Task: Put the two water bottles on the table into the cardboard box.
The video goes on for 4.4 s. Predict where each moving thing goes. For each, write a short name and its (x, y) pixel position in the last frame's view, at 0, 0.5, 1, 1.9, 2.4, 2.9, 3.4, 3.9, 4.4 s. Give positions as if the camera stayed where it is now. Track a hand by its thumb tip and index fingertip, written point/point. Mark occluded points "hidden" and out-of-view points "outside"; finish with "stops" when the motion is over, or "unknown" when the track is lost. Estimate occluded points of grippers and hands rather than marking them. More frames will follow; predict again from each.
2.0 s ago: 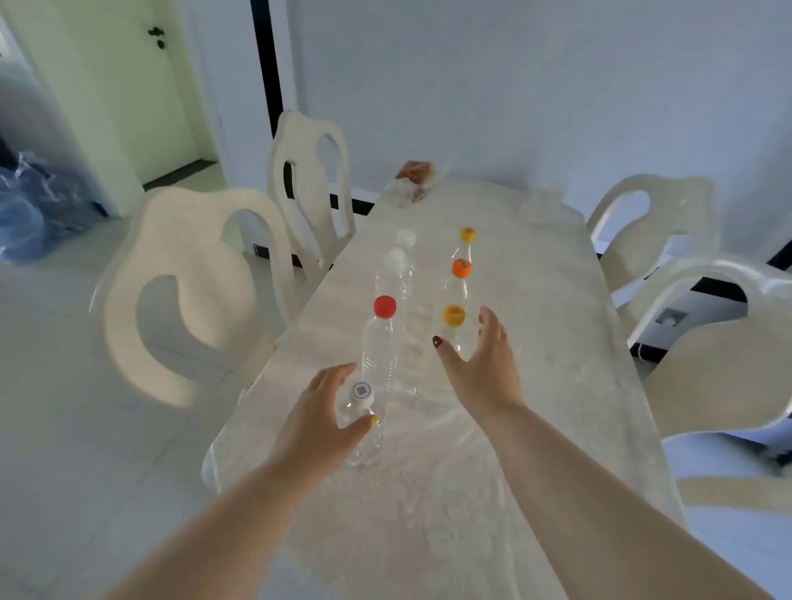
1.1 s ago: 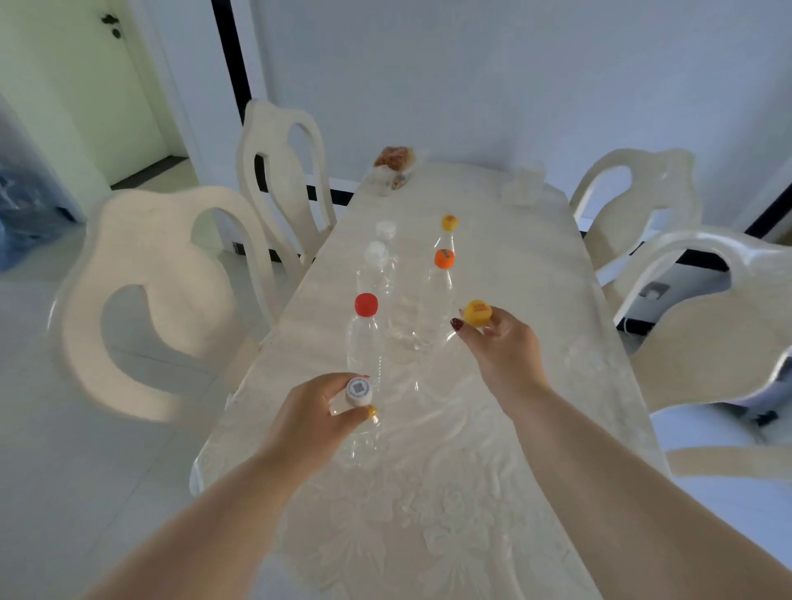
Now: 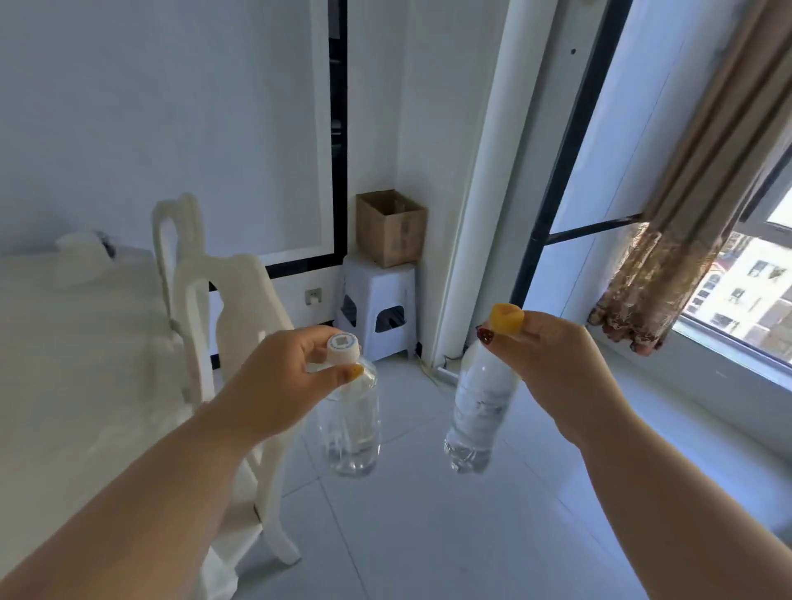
small clear bottle with printed white cap: (349, 411) (436, 258) (420, 188) (384, 180) (378, 207) (376, 213) (374, 218) (374, 218) hidden
clear bottle with yellow cap: (484, 393) (496, 246) (456, 173) (401, 168) (391, 197) stops
left hand: (358, 368)/(363, 351) (450, 235)/(445, 235) (426, 174)/(425, 169) (387, 171)/(385, 170) (377, 201)/(375, 202) (368, 208)/(370, 211) (377, 179)/(374, 176) (356, 122)/(360, 121) (352, 105)/(357, 105)
right hand: (482, 330)/(481, 332) (495, 223)/(501, 227) (452, 156)/(454, 159) (398, 164)/(399, 164) (389, 199)/(388, 198) (390, 200)/(388, 199) (387, 184)/(386, 179) (394, 122)/(392, 120) (406, 115)/(397, 109)

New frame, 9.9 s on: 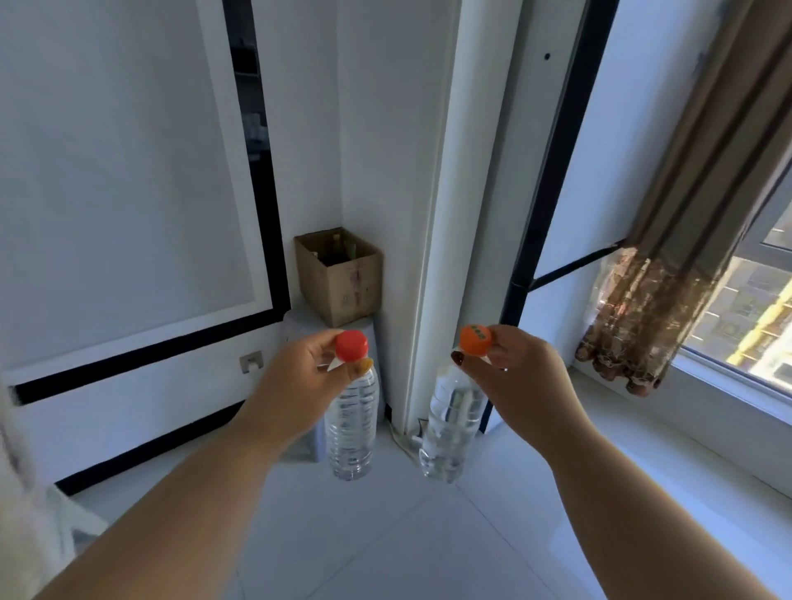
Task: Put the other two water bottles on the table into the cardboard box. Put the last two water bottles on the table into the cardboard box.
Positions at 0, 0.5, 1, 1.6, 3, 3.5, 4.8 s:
ribbed clear bottle with red cap: (351, 408) (350, 260) (328, 205) (324, 247) (323, 262) (319, 221) hidden
clear bottle with orange cap: (455, 408) (401, 235) (355, 198) (343, 242) (343, 256) (344, 249) (344, 249)
left hand: (370, 367)/(368, 346) (358, 227)/(352, 221) (334, 185)/(332, 180) (331, 236)/(328, 227) (326, 251)/(323, 245) (311, 201)/(303, 193) (103, 267)/(187, 237)
right hand: (455, 356)/(465, 351) (395, 207)/(400, 202) (355, 179)/(357, 180) (341, 234)/(341, 231) (341, 250)/(338, 244) (332, 198)/(333, 190) (359, 236)/(311, 233)

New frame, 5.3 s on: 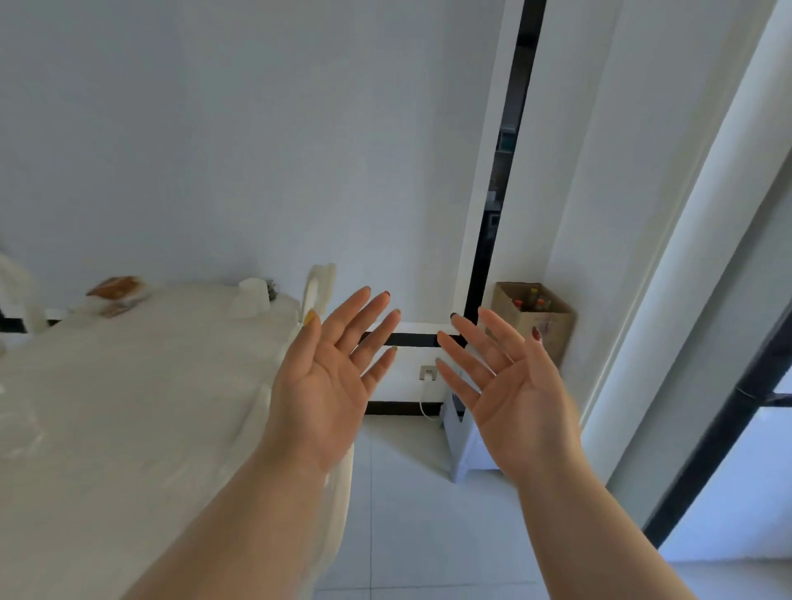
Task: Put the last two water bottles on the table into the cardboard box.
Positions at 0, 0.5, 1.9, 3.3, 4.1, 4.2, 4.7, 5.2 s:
clear bottle with frosted dome cap: hidden outside outside outside outside (396, 588) (542, 379) (563, 295)
clear bottle with red-printed yellow cap: hidden outside outside outside outside outside (616, 400) (605, 291)
left hand: (319, 314)/(367, 297) outside outside outside (344, 595)/(363, 538) (429, 537)/(433, 495) (568, 350)/(565, 337) (574, 275)/(568, 266)
right hand: (523, 331)/(480, 314) (146, 459)/(132, 411) outside outside outside (568, 559)/outside (628, 349)/(636, 368) (608, 263)/(611, 265)

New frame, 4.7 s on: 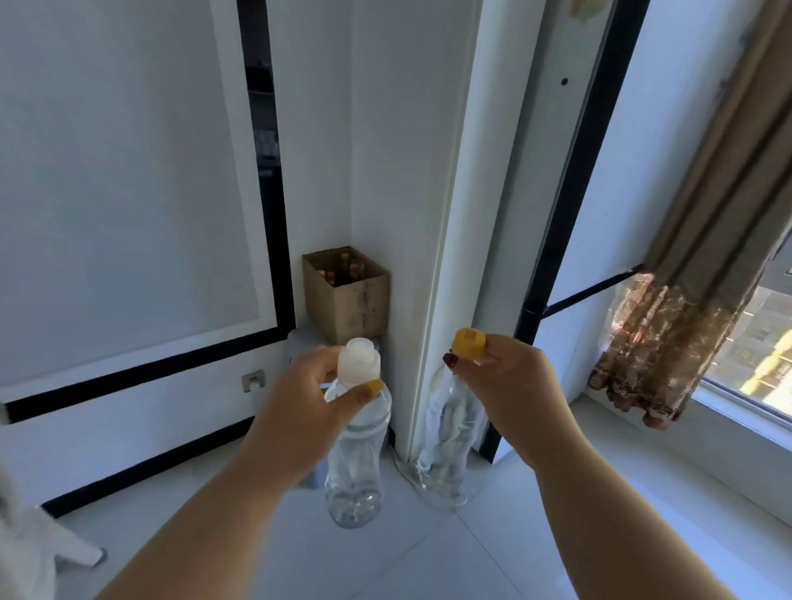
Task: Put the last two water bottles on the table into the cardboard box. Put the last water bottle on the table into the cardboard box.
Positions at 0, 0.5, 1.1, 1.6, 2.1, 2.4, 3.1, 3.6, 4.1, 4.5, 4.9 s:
clear bottle with frosted dome cap: (356, 437) (372, 257) (340, 213) (342, 256) (341, 280) (342, 282) (341, 278) (340, 279) (340, 279) (340, 279) hidden
clear bottle with red-printed yellow cap: (452, 421) (411, 247) (364, 211) (361, 268) (363, 286) (363, 289) (364, 291) (359, 265) (352, 231) hidden hidden
left hand: (381, 385)/(373, 363) (374, 242)/(366, 232) (343, 212)/(338, 201) (347, 259)/(342, 251) (338, 284)/(337, 283) (340, 286)/(338, 284) (341, 282)/(339, 278) (336, 270)/(326, 256) (310, 201)/(307, 197) (278, 204)/(296, 205) (227, 244)/(267, 234)
right hand: (452, 354)/(465, 375) (406, 221)/(410, 222) (365, 198)/(366, 197) (358, 257)/(361, 259) (363, 276)/(364, 276) (363, 278)/(361, 278) (369, 279)/(365, 282) (350, 266)/(349, 261) (349, 210)/(354, 201) (365, 205)/(356, 201) (367, 232)/(352, 222)

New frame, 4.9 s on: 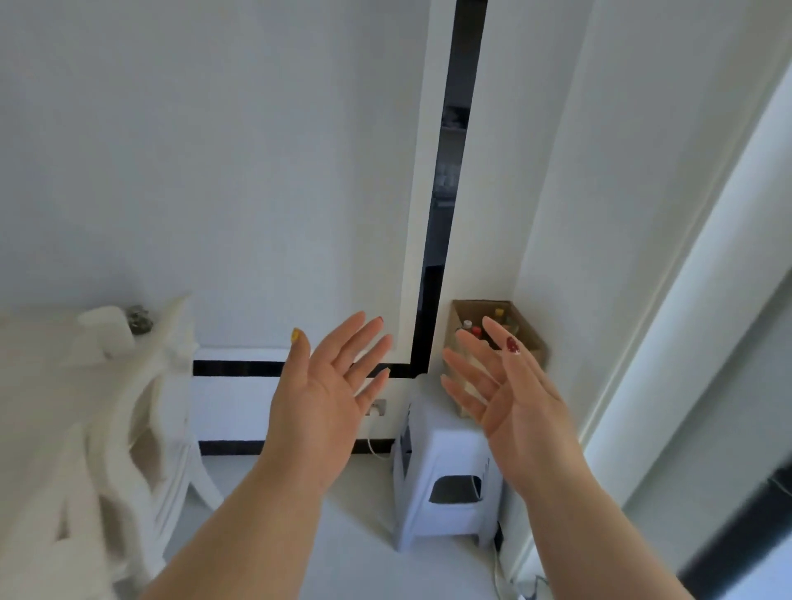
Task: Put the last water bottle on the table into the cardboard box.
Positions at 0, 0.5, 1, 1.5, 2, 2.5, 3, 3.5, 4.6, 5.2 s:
left hand: (305, 329)/(365, 318) outside unknown
right hand: (503, 347)/(486, 322) outside unknown

